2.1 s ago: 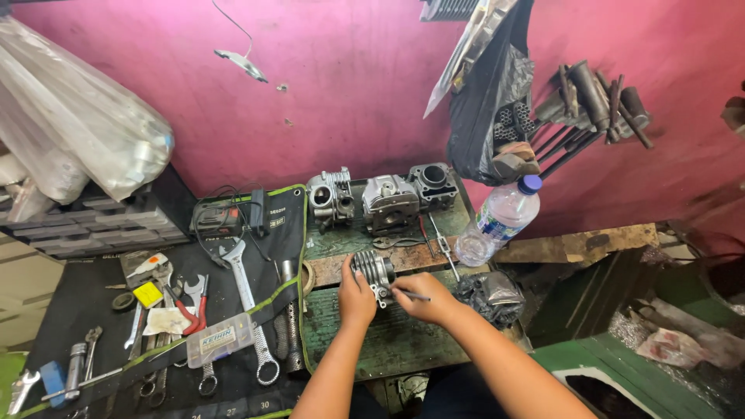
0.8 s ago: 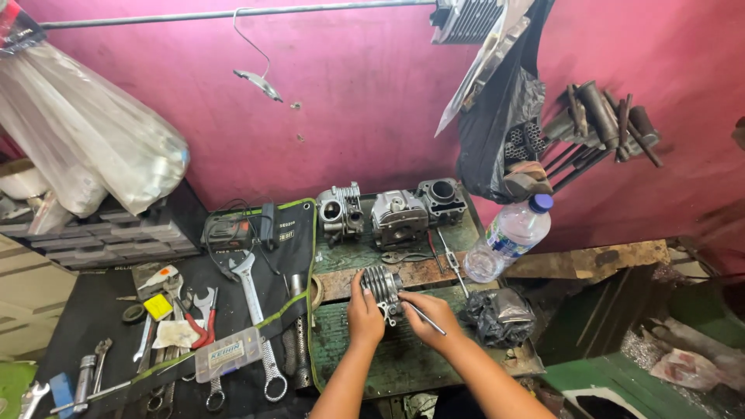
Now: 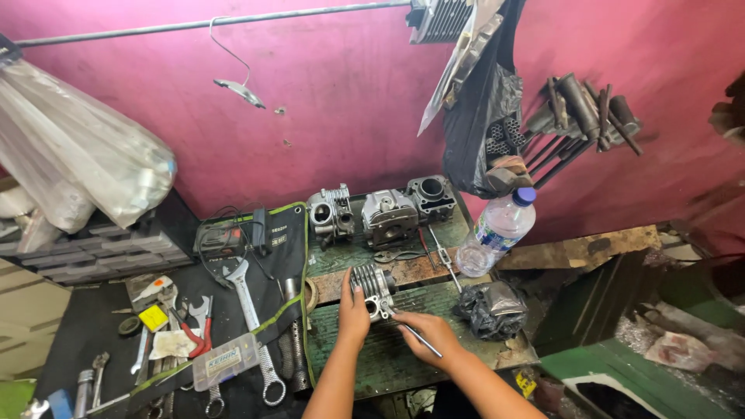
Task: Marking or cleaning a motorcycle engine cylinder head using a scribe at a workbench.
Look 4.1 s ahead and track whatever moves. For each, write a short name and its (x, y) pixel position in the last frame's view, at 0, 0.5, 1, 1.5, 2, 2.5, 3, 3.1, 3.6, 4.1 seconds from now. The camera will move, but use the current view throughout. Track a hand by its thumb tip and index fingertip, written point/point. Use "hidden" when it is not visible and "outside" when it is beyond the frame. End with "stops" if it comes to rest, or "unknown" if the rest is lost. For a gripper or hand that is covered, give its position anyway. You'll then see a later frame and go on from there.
thin metal scribe tool: (419, 338) (417, 330) (415, 313) (411, 320) (411, 324) (416, 320) (423, 313) (413, 311) (409, 291) (400, 297)
right hand: (401, 329)/(393, 317) (398, 321)/(391, 309) (397, 311)/(389, 309) (394, 319)/(389, 319) (396, 318)/(384, 314) (396, 316)/(387, 309) (401, 306)/(391, 303) (394, 307)/(385, 303) (392, 297)/(387, 297) (387, 301)/(386, 302)

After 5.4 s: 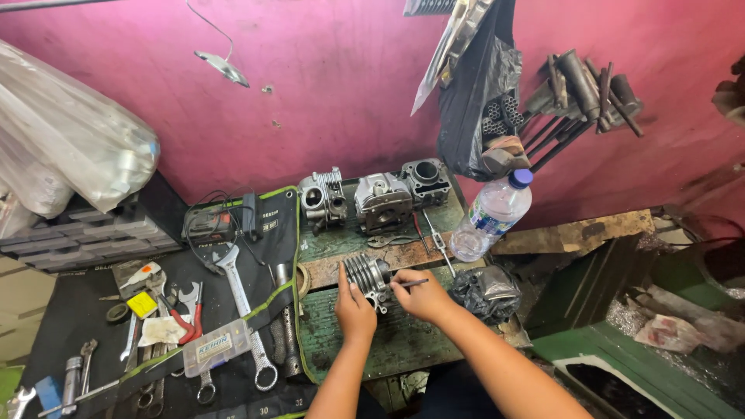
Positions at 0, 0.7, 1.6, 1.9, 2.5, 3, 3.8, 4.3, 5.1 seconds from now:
thin metal scribe tool: (410, 283) (405, 298) (407, 287) (408, 287) (403, 295) (407, 298) (401, 288) (395, 281) (400, 292)
left hand: (352, 288)/(341, 262) (352, 289)/(342, 265) (384, 304)/(347, 266) (388, 318)/(353, 267) (389, 318)/(355, 273) (385, 328)/(359, 266) (386, 317)/(357, 262) (387, 325)/(359, 267) (385, 323)/(359, 269)

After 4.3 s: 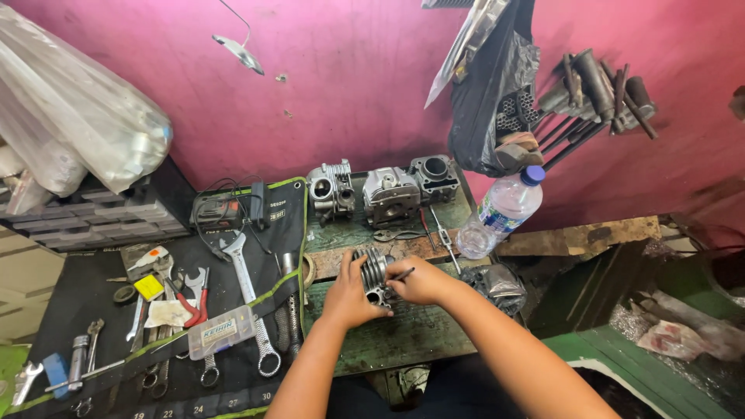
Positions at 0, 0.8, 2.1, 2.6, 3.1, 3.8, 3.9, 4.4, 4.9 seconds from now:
thin metal scribe tool: (400, 275) (405, 286) (403, 277) (389, 280) (385, 288) (387, 293) (396, 298) (386, 273) (397, 302)

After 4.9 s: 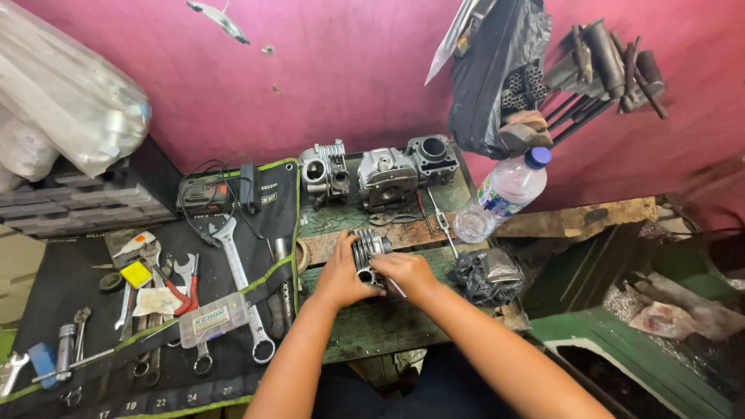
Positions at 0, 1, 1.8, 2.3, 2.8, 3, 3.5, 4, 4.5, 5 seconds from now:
finned silver engine cylinder block: (370, 254) (371, 261) (373, 266) (370, 264) (367, 247) (366, 251) (356, 262) (365, 264) (364, 273) (374, 267)
thin metal scribe tool: (393, 285) (411, 247) (426, 265) (434, 263) (425, 265) (426, 265) (434, 263) (420, 268) (414, 256) (420, 265)
left hand: (382, 294)/(356, 240) (383, 304)/(357, 243) (388, 304)/(359, 252) (391, 303)/(354, 247) (382, 287)/(348, 239) (385, 279)/(336, 240) (355, 259)/(332, 249) (358, 253)/(341, 269) (359, 241)/(346, 255) (370, 249)/(373, 263)
right hand: (385, 273)/(370, 265) (389, 245)/(381, 238) (405, 264)/(400, 258) (417, 255)/(407, 246) (412, 254)/(401, 246) (405, 259)/(394, 251) (422, 254)/(409, 244) (400, 261)/(389, 249) (395, 250)/(392, 242) (400, 253)/(398, 255)

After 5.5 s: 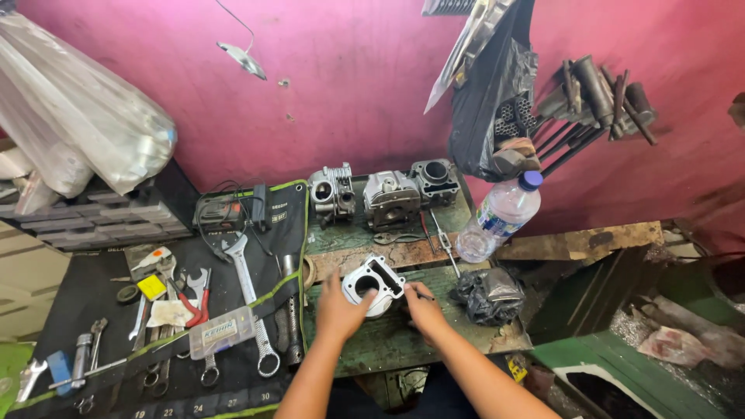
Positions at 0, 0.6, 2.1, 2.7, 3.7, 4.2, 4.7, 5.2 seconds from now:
thin metal scribe tool: (424, 296) (413, 292) (400, 268) (423, 314) (408, 322) (413, 313) (407, 324) (413, 326)
left hand: (377, 295)/(339, 270) (390, 307)/(343, 278) (390, 324)/(348, 286) (387, 320)/(361, 272) (372, 318)/(363, 266) stops
right hand: (402, 286)/(400, 290) (406, 285)/(403, 274) (386, 271)/(392, 248) (411, 306)/(411, 293) (400, 320)/(390, 309) (405, 308)/(398, 299) (401, 319)/(391, 309) (408, 319)/(399, 313)

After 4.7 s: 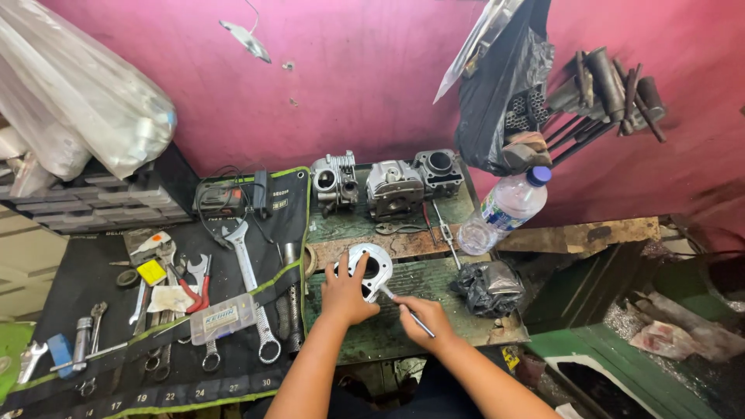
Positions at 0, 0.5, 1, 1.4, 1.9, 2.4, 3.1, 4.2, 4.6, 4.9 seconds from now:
thin metal scribe tool: (410, 313) (416, 315) (401, 321) (407, 312) (404, 315) (411, 309) (419, 300) (415, 300) (415, 298) (412, 306)
right hand: (403, 308)/(394, 298) (411, 308)/(402, 302) (394, 317)/(387, 308) (401, 309)/(390, 302) (397, 310)/(388, 306) (404, 301)/(396, 298) (403, 298)/(398, 297) (397, 295)/(392, 296) (398, 294)/(392, 294) (393, 300)/(387, 299)

